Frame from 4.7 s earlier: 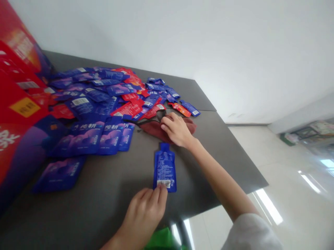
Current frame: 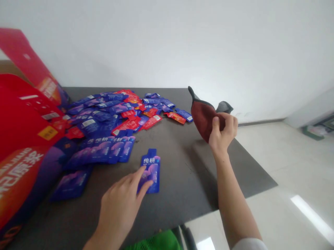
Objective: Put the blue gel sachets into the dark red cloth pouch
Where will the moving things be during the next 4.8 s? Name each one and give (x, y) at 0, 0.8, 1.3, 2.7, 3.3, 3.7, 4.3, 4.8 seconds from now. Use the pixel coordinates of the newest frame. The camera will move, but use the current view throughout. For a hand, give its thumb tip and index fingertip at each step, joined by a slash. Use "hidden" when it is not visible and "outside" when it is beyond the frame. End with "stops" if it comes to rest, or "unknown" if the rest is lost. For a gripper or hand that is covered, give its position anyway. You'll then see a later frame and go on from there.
dark red cloth pouch: (206, 118) (160, 149) (157, 166) (154, 161) (157, 158) (154, 166) (154, 161) (160, 142)
blue gel sachet: (150, 172) (147, 176) (147, 156) (158, 189) (156, 186) (157, 186) (159, 188) (157, 177)
left hand: (144, 179)/(141, 168) (139, 200)/(148, 189) (142, 202)/(149, 197) (148, 201)/(155, 193) (146, 202)/(157, 193) (145, 202)/(155, 197) (147, 202)/(157, 196) (150, 200)/(157, 192)
right hand: (216, 118)/(216, 114) (147, 156)/(146, 156) (143, 185)/(140, 181) (141, 169)/(143, 169) (146, 166)/(146, 166) (145, 176)/(143, 175) (148, 166)/(147, 166) (155, 142)/(154, 142)

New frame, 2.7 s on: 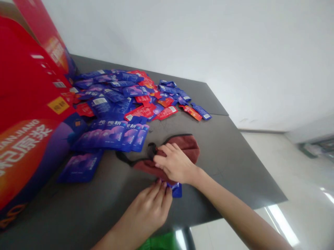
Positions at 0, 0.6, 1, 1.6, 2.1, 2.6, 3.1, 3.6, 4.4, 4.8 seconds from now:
dark red cloth pouch: (170, 156) (173, 154) (173, 162) (175, 158) (182, 138) (179, 134) (178, 131) (178, 137) (183, 161) (181, 137)
blue gel sachet: (173, 186) (172, 183) (172, 184) (174, 185) (171, 173) (172, 173) (172, 172) (173, 173) (162, 180) (166, 166)
left hand: (163, 197)/(170, 190) (162, 199)/(171, 190) (161, 198)/(168, 194) (162, 199)/(170, 193) (164, 197)/(171, 189) (159, 196)/(170, 187) (162, 196)/(171, 189) (168, 194)/(176, 190) (142, 186)/(159, 181) (151, 188)/(164, 182)
right hand: (156, 162)/(156, 162) (161, 160)/(159, 160) (164, 171)/(160, 170) (170, 163)/(166, 161) (178, 137)/(173, 136) (168, 131)/(167, 131) (167, 129)/(166, 129) (165, 138)/(164, 138) (177, 158)/(170, 153) (167, 138)/(166, 137)

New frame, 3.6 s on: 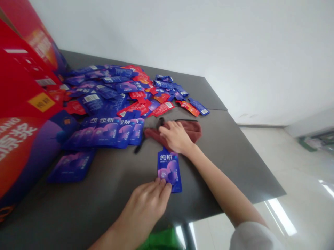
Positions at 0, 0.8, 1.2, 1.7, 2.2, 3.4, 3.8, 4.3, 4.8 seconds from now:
dark red cloth pouch: (175, 134) (177, 159) (178, 134) (169, 138) (164, 158) (211, 129) (207, 131) (212, 128) (212, 126)
blue gel sachet: (169, 171) (158, 178) (162, 164) (162, 167) (169, 184) (139, 146) hidden hidden hidden
left hand: (163, 192)/(172, 188) (137, 185)/(155, 180) (145, 187)/(160, 180) (151, 191)/(160, 182) (152, 193)/(159, 187) (125, 154)/(124, 161) (97, 157)/(96, 166) (109, 112)/(102, 107) unknown
right hand: (161, 136)/(160, 135) (170, 156)/(163, 150) (163, 135)/(162, 135) (153, 140)/(151, 138) (154, 165)/(149, 166) (216, 120)/(210, 120) (208, 122)/(203, 120) (221, 120)/(215, 120) (222, 121)/(216, 119)

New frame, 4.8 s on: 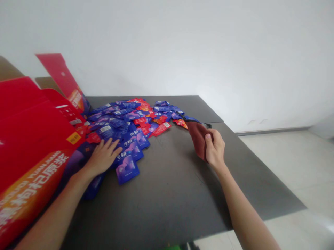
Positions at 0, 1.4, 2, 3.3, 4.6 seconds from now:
dark red cloth pouch: (201, 139) (251, 138) (259, 141) (179, 166) (173, 168)
blue gel sachet: hidden (166, 106) (175, 119) (172, 188) (175, 194)
right hand: (207, 133)/(203, 132) (267, 142)/(263, 138) (281, 144)/(274, 140) (169, 161)/(166, 149) (166, 169)/(165, 169)

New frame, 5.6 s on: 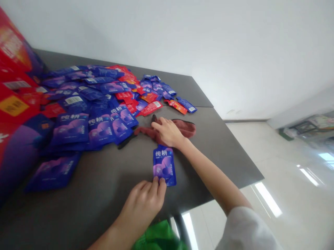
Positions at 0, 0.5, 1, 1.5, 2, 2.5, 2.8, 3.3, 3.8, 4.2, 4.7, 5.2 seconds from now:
dark red cloth pouch: (170, 131) (168, 132) (169, 137) (190, 127) (165, 167) (164, 140) (162, 144) (160, 158) (157, 167) (163, 140) (174, 125) (183, 129)
blue gel sachet: (164, 165) (164, 166) (165, 166) (157, 172) (160, 144) (155, 168) (158, 171) (162, 178) (155, 144) (159, 167) (160, 167) (146, 175)
left hand: (150, 192)/(163, 182) (151, 191)/(163, 182) (160, 188)/(167, 184) (130, 196)/(123, 190) (128, 190)/(143, 188) (142, 191)/(155, 183) (146, 191)/(157, 182) (150, 189)/(157, 185) (151, 189)/(157, 190) (149, 188)/(160, 182) (156, 182)/(160, 183) (124, 195)/(127, 199)
right hand: (156, 130)/(153, 129) (154, 133)/(151, 133) (158, 141)/(155, 140) (189, 119)/(185, 115) (154, 172)/(146, 168) (154, 140)/(150, 138) (150, 147)/(144, 145) (150, 163)/(144, 163) (152, 168)/(146, 168) (159, 137)/(154, 136) (172, 116)/(168, 115) (183, 120)/(178, 118)

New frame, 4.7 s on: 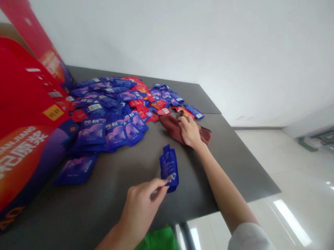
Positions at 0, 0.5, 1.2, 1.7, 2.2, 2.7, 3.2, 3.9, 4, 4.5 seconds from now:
dark red cloth pouch: (183, 129) (191, 134) (197, 131) (206, 126) (260, 127) (257, 128) (229, 125) (196, 143) (178, 155) (173, 143)
blue gel sachet: (169, 169) (156, 175) hidden hidden hidden hidden hidden hidden hidden hidden
blue gel sachet: hidden hidden hidden hidden hidden (175, 100) (172, 168) (161, 168) (161, 172) (162, 169)
left hand: (165, 183)/(168, 185) (136, 192)/(139, 197) (86, 160)/(82, 157) (130, 122)/(123, 110) (175, 99)/(172, 95) (179, 98)/(178, 94) (144, 170)/(162, 172) (163, 191)/(174, 183) (156, 194)/(167, 185) (152, 190)/(160, 184)
right hand: (180, 121)/(177, 120) (191, 125)/(186, 123) (202, 122)/(197, 120) (216, 121)/(211, 119) (278, 134)/(272, 129) (276, 134)/(272, 130) (247, 132)/(240, 127) (212, 142)/(205, 136) (191, 150)/(182, 145) (161, 145)/(157, 144)

